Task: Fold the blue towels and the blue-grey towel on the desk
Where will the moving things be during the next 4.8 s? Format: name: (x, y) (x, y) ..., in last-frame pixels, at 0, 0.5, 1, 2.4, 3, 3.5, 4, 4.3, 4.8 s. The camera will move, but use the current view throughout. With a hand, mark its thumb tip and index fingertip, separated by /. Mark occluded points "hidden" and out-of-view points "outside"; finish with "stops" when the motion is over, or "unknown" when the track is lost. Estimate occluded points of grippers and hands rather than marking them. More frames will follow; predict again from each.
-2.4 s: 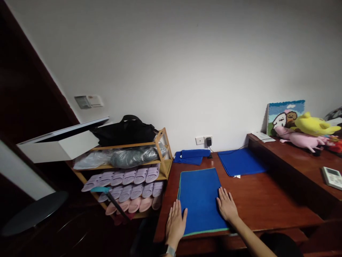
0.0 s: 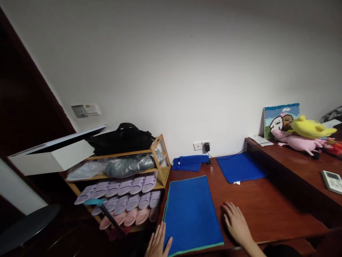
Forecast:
blue-grey towel with green trim: (191, 212) (191, 212) (191, 212) (191, 212) (182, 195) (183, 197) (197, 212) (219, 225) (273, 238)
stack of folded blue towels: (240, 166) (239, 167) (242, 183) (248, 204) stops
right hand: (224, 214)/(222, 205) (229, 183)/(229, 176) (228, 211)/(228, 199) (221, 190)/(217, 190) (202, 176)/(203, 178) (203, 167)/(205, 168) unknown

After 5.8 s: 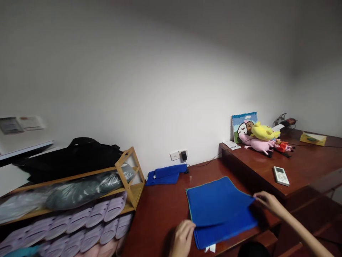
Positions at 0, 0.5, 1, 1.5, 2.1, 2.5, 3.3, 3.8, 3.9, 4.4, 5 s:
blue-grey towel with green trim: (218, 201) (219, 210) (219, 211) (220, 210) (219, 211) (219, 210) (216, 174) stops
long blue towel: (168, 171) (168, 171) (168, 171) (168, 171) (168, 171) (168, 171) (168, 171) (168, 171) (168, 171) (167, 173) (174, 218)
right hand: (254, 196)/(253, 197) (261, 217)/(259, 217) (262, 220)/(260, 218) (256, 233)/(246, 224) (219, 218)/(217, 207) (211, 213)/(212, 201) (210, 176)/(211, 171) (191, 178)/(190, 176) (187, 175)/(187, 169) (182, 167)/(183, 167) (181, 235)/(175, 237)

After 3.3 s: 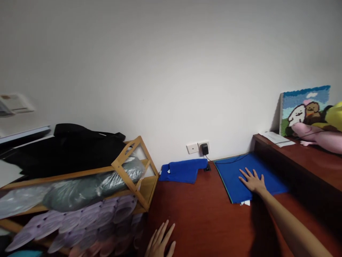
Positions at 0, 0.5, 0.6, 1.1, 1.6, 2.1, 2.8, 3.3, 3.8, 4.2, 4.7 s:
long blue towel: (184, 166) (184, 166) (184, 166) (183, 169) (199, 253) outside outside outside outside outside outside
left hand: (169, 242)/(174, 224) (169, 245)/(174, 226) (169, 247)/(174, 227) (171, 250)/(174, 229) (168, 245)/(172, 228) outside outside outside outside outside outside
right hand: (239, 177)/(240, 170) (214, 177)/(211, 174) (208, 172)/(207, 165) (202, 163)/(203, 162) outside outside outside outside outside outside outside

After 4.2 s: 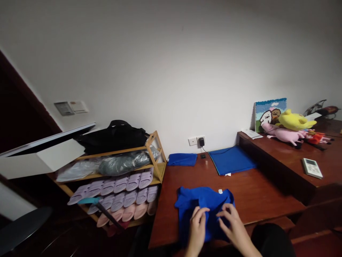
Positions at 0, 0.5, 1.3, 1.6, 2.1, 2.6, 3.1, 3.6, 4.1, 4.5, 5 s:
long blue towel: (206, 206) (206, 206) (191, 224) (210, 206) (214, 207) (216, 209) (214, 207) stops
left hand: (203, 213)/(207, 210) (213, 234)/(211, 217) (136, 206)/(133, 203) (132, 205)/(129, 201) (130, 204)/(126, 201) (170, 187)/(170, 187) (177, 196)/(176, 190) (176, 192)/(174, 185) (173, 194)/(172, 187) stops
right hand: (220, 217)/(218, 216) (210, 230)/(208, 229) (250, 166)/(247, 163) (274, 165)/(271, 161) (299, 176)/(296, 171) (251, 173)/(250, 171) (243, 185)/(243, 179) (237, 181)/(238, 175) (243, 181)/(244, 175) (204, 188)/(203, 180) (242, 178)/(241, 174)

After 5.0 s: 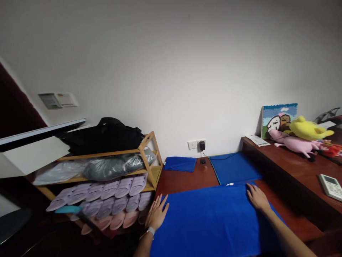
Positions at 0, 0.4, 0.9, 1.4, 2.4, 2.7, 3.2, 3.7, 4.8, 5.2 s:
left hand: (168, 204)/(166, 195) (168, 204)/(166, 195) (168, 205)/(167, 196) (168, 204)/(167, 195) (168, 205)/(167, 195) (167, 203)/(166, 195) (170, 229)/(169, 215) (165, 231)/(167, 220) (165, 245)/(167, 228) (164, 245)/(166, 227)
right hand: (247, 191)/(245, 185) (253, 192)/(253, 186) (227, 196)/(226, 188) (255, 194)/(254, 186) (253, 196)/(253, 188) (249, 194)/(250, 187) (206, 216)/(207, 202) (261, 209)/(260, 199) (269, 220)/(268, 209) (229, 212)/(229, 200)

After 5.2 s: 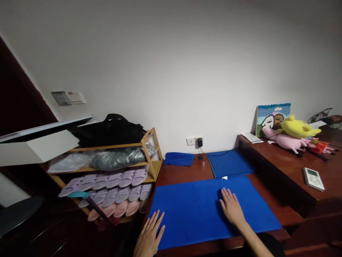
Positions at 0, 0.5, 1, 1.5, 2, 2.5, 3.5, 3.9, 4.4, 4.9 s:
long blue towel: (208, 209) (208, 209) (208, 209) (208, 209) (208, 209) (208, 209) (208, 209) (208, 209) (205, 210) (197, 211)
left hand: (162, 227)/(164, 213) (160, 228)/(163, 213) (161, 208)/(162, 202) (165, 195)/(164, 188) (165, 195)/(164, 187) (165, 195)/(164, 187) (165, 193)/(167, 189) (247, 221)/(246, 214) unknown
right hand: (221, 201)/(221, 191) (232, 186)/(233, 180) (246, 186)/(246, 180) (205, 192)/(204, 184) (240, 186)/(242, 179) (217, 188)/(216, 180) (247, 185)/(245, 179) (247, 185)/(245, 179) (243, 176)/(242, 178) (228, 173)/(226, 174)

